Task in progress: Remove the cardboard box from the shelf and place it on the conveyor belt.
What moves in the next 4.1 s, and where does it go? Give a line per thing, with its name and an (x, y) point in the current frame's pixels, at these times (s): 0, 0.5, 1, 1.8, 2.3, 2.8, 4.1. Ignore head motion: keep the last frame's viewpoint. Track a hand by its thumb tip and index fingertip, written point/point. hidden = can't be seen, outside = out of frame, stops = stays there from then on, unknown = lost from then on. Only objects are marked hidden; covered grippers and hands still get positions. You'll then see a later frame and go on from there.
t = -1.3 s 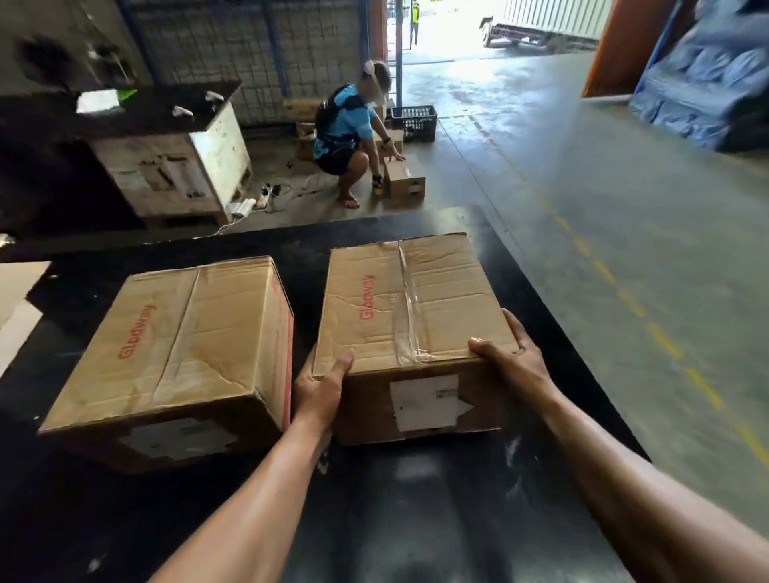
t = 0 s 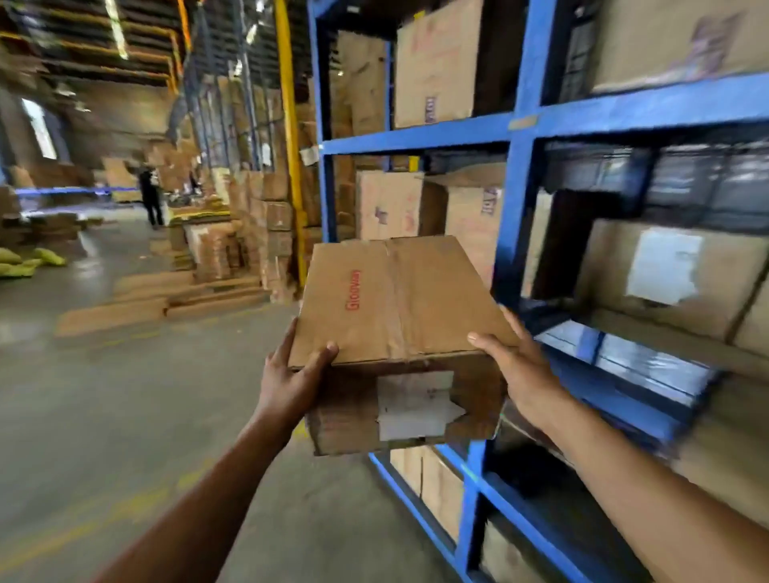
taped Glodway cardboard box with white label: (399, 343) (451, 383) (691, 396) outside outside outside outside
left hand: (343, 343)/(306, 319) (394, 363)/(385, 325) outside/(713, 329) outside outside/(757, 259) (461, 322)/(440, 264) unknown
right hand: (463, 337)/(484, 306) (615, 382)/(626, 359) outside outside outside (493, 290)/(494, 266) unknown

